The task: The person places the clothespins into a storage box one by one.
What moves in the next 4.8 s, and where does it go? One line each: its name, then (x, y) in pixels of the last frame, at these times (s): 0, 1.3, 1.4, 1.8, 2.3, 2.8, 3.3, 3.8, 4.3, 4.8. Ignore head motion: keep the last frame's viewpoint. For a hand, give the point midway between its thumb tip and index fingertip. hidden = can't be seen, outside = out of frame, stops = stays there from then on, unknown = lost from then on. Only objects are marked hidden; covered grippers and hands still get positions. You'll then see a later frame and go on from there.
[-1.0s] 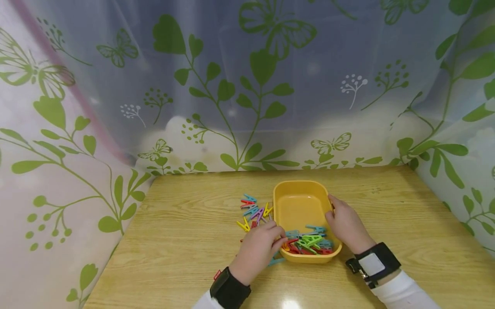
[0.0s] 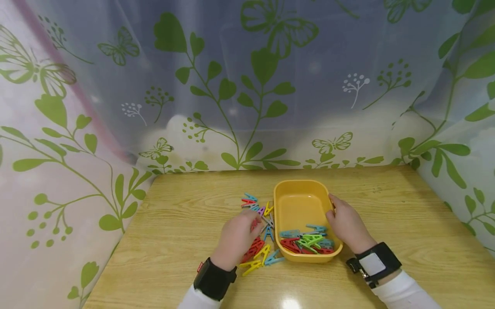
red clothespin: (256, 243) (252, 242) (252, 242) (249, 239) (251, 222) (270, 223) (286, 237) (290, 242) stops
left hand: (262, 222) (243, 238) (243, 238) (239, 231) (243, 218) (262, 219) (276, 231) (280, 236) (283, 239) (283, 240)

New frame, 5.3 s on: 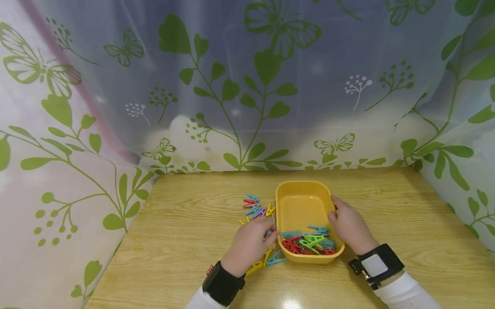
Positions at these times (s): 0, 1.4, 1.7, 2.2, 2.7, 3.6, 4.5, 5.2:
red clothespin: (256, 227) (256, 227) (256, 227) (256, 227) (256, 227) (263, 220) (285, 234) (287, 241)
left hand: (276, 230) (255, 226) (256, 228) (256, 230) (255, 226) (263, 216) (284, 231) (283, 233)

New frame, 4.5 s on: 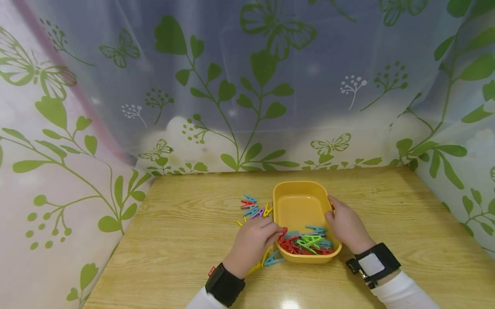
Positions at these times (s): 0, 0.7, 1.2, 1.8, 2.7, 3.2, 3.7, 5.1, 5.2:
left hand: (281, 231) (281, 233) (280, 233) (272, 228) (250, 238) (252, 243) (250, 244) (252, 237) (251, 236)

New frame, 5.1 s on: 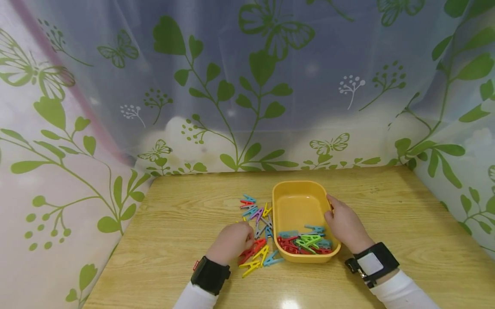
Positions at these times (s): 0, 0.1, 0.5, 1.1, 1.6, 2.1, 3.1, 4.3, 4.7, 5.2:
bright red clothespin: (258, 245) (258, 245) (264, 232) (284, 237) (287, 242) (286, 243) (286, 243) (286, 243) (286, 243) hidden
red clothespin: (246, 256) (246, 256) (246, 256) hidden hidden hidden (246, 255) (254, 228) (272, 228) (281, 235)
left hand: (251, 237) (250, 236) (256, 227) (275, 231) (278, 234) (271, 228) (237, 252) (248, 225) (264, 227) (272, 232)

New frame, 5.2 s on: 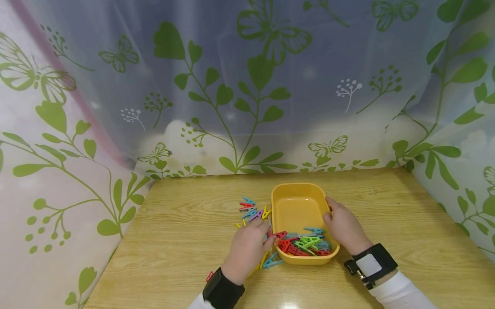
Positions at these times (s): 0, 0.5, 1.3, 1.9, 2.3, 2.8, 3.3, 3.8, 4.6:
left hand: (271, 234) (275, 239) (277, 240) (275, 236) (250, 237) (236, 239) (240, 223) (239, 226) (236, 228)

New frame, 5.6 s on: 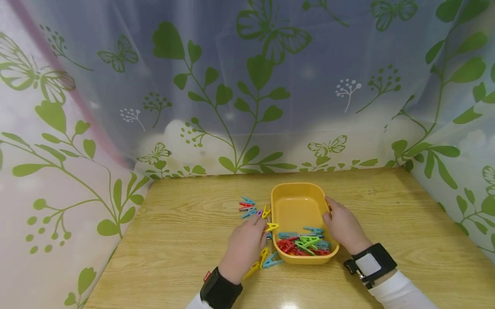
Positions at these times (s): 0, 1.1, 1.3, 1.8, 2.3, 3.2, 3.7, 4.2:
yellow clothespin: (271, 227) (285, 237) stops
yellow clothespin: (263, 255) (263, 255) (263, 255) (263, 255) (263, 255) (261, 253) (262, 228) (285, 232)
left hand: (266, 228) (278, 235) (277, 235) (258, 231) (253, 252) (249, 245) (253, 224) (276, 227)

